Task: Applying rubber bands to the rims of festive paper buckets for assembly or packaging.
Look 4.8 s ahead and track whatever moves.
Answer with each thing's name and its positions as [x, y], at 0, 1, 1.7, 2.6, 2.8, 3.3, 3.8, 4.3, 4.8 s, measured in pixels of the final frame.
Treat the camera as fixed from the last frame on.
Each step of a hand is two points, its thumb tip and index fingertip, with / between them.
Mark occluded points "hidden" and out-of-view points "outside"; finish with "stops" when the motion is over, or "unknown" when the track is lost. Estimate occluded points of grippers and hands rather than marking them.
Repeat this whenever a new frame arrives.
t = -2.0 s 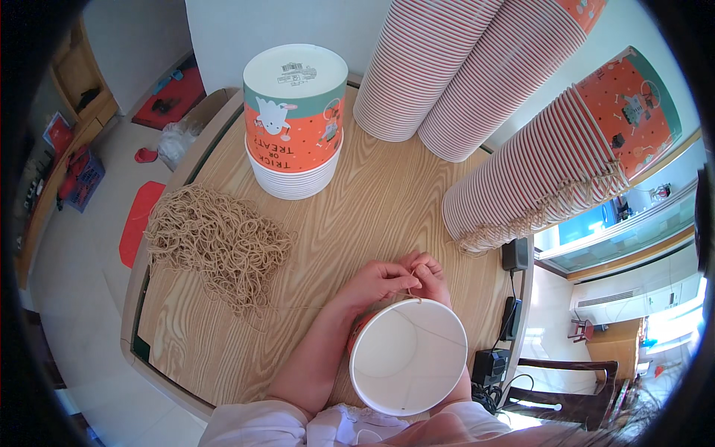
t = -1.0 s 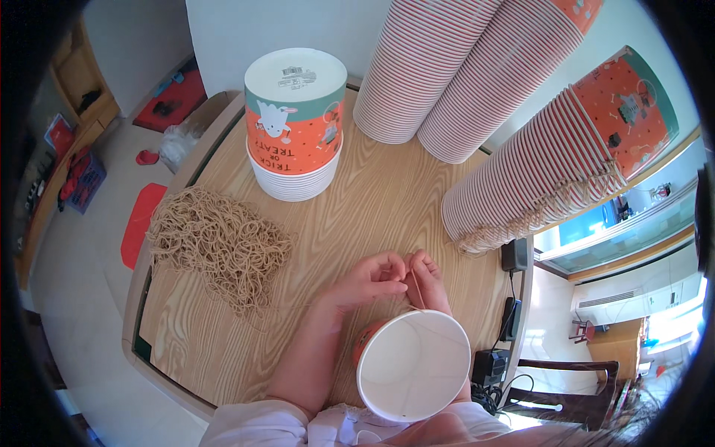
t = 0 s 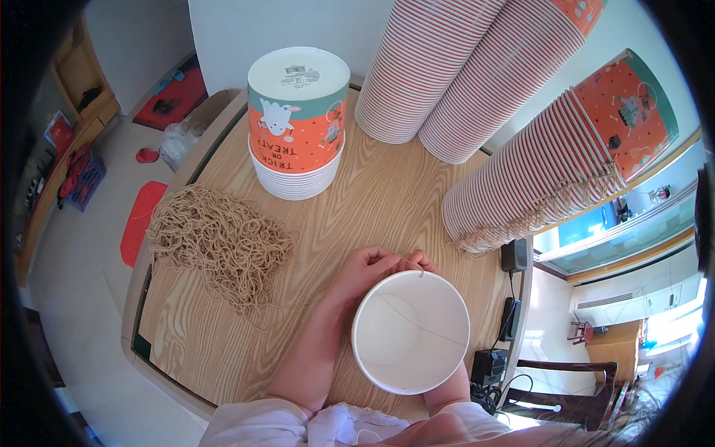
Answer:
orange paper bucket with white inside: [410, 333] [405, 386] [406, 363] [398, 351] [400, 356] [393, 377] stops
piece of tan twine: [421, 274] [415, 323] [405, 305] [416, 293] [418, 299] [413, 315] [415, 321] stops
left hand: [397, 261]/[401, 262] [385, 331]/[396, 319] [396, 287]/[389, 289] [408, 284]/[412, 289] [407, 285]/[410, 292] [409, 302]/[405, 311] [408, 306]/[410, 306] [400, 316]/[396, 308] [404, 324]/[405, 314]
right hand: [411, 263]/[410, 270] [427, 291]/[422, 293] [428, 294]/[425, 293] [416, 287]/[420, 286] [415, 296]/[419, 294] [413, 312]/[417, 302] [416, 319]/[418, 309] stops

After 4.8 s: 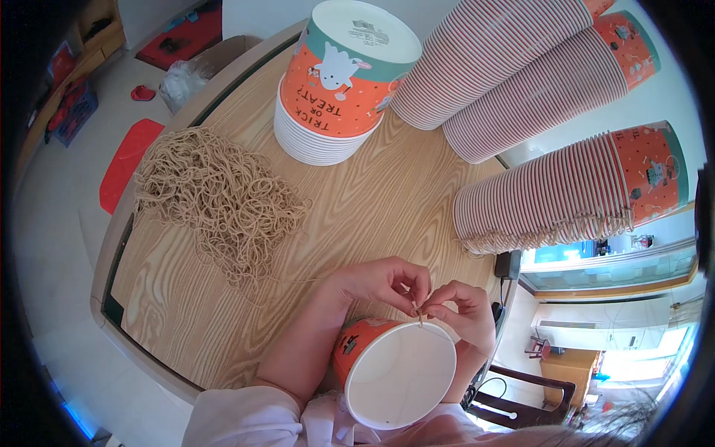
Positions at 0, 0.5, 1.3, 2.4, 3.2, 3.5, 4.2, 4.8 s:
left hand: [412, 316]/[415, 306] [416, 311]/[418, 305] [421, 302]/[422, 296] [423, 303]/[422, 291] [420, 306]/[425, 301] [419, 307]/[426, 302] [420, 303]/[424, 300] [418, 295]/[422, 290]
right hand: [428, 311]/[429, 306] [429, 312]/[429, 305] [435, 309]/[435, 300] [434, 310]/[437, 303] [433, 306]/[438, 299] [434, 304]/[437, 290] [435, 306]/[436, 297] [437, 321]/[428, 315]

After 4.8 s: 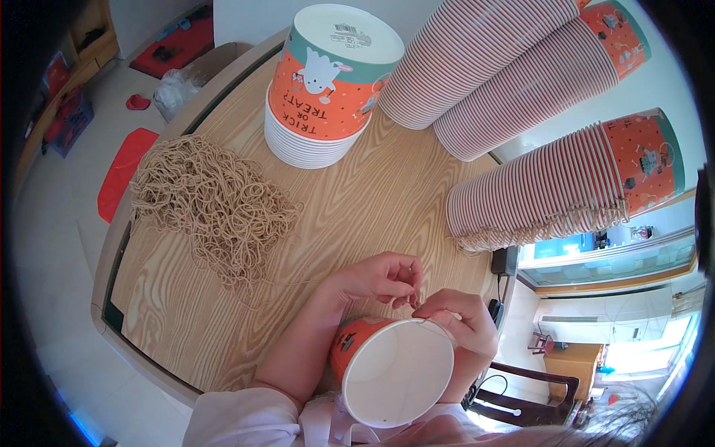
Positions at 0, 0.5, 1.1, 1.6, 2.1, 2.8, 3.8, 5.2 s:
left hand: [412, 294]/[416, 289] [410, 310]/[418, 299] [413, 310]/[419, 302] [411, 297]/[414, 290] [419, 294]/[424, 288] [416, 293]/[418, 292] [414, 287]/[418, 285] [412, 285]/[414, 281]
right hand: [430, 319]/[422, 314] [430, 314]/[421, 315] [431, 311]/[422, 313] [438, 304]/[429, 299] [427, 308]/[425, 300] [430, 308]/[428, 301] [426, 294]/[426, 284] [420, 303]/[419, 295]

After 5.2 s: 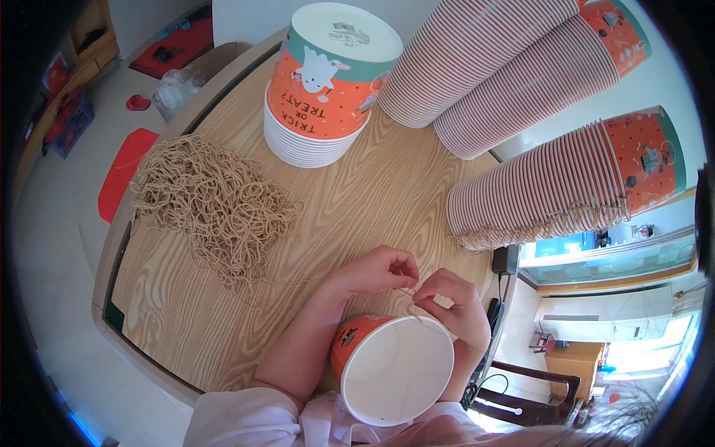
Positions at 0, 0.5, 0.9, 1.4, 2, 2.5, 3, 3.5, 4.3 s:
piece of tan twine: [413, 310] [418, 307] [419, 305] [420, 305] [417, 301] [419, 322] stops
left hand: [412, 285]/[415, 280] [414, 290]/[418, 286] [413, 284]/[417, 282] [410, 282]/[411, 276] [409, 282]/[408, 276] [407, 313]/[416, 306] [403, 320]/[409, 316] [409, 310]/[417, 307] [410, 307]/[415, 304]
right hand: [421, 303]/[420, 294] [427, 295]/[426, 286] [422, 297]/[421, 287] [422, 308]/[422, 295] [422, 311]/[418, 305] [422, 322]/[418, 315] [421, 321]/[417, 315] [424, 315]/[420, 307] [426, 325]/[422, 320]

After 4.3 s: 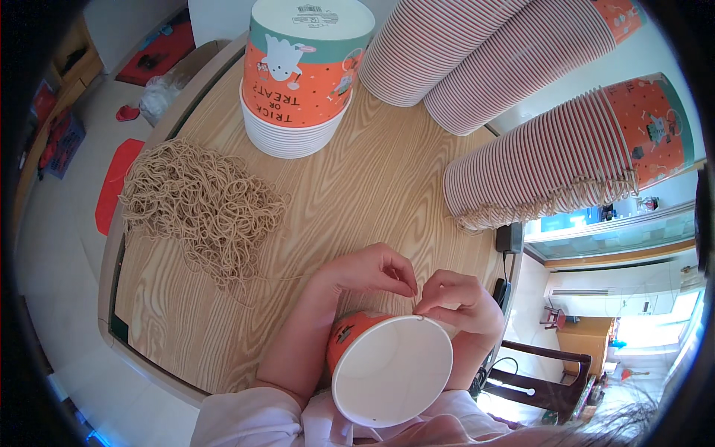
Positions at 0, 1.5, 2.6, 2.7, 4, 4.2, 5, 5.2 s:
orange paper bucket with white inside: [390, 368] [365, 428] [365, 428] [365, 428] [365, 428] [365, 428] [365, 428] [358, 415]
piece of tan twine: [417, 312] outside [372, 414] [373, 413] [340, 416] [340, 405] [333, 398] [330, 396]
left hand: [409, 295]/[415, 292] outside [348, 428]/[338, 418] [348, 430]/[338, 419] [413, 393]/[419, 380] [402, 374]/[402, 362] [397, 365]/[392, 355] [384, 352]/[377, 347]
right hand: [426, 315]/[421, 309] outside [405, 408]/[404, 401] [408, 404]/[408, 397] [409, 384]/[419, 377] [414, 375]/[421, 367] [427, 355]/[429, 353] [408, 351]/[415, 340]

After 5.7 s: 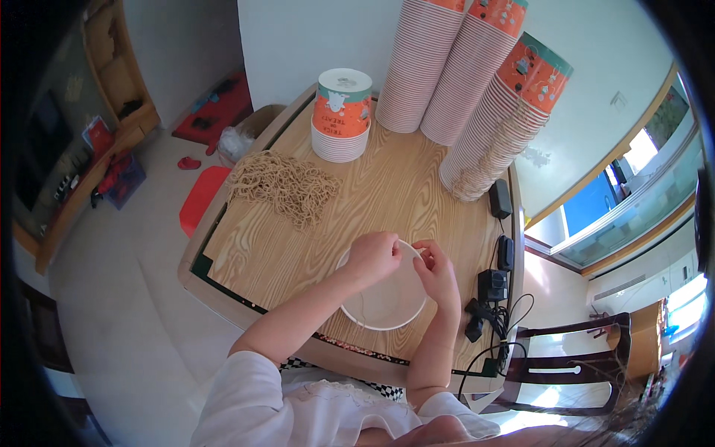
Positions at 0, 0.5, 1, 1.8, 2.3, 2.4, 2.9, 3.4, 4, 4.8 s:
right hand: [417, 261]/[416, 249] [416, 260]/[414, 250] [415, 261]/[413, 251] [406, 242]/[398, 240] [409, 237]/[404, 239] [408, 237]/[401, 236] [401, 235]/[397, 238] [403, 234]/[396, 236] [402, 234]/[398, 237] [422, 233]/[419, 225]

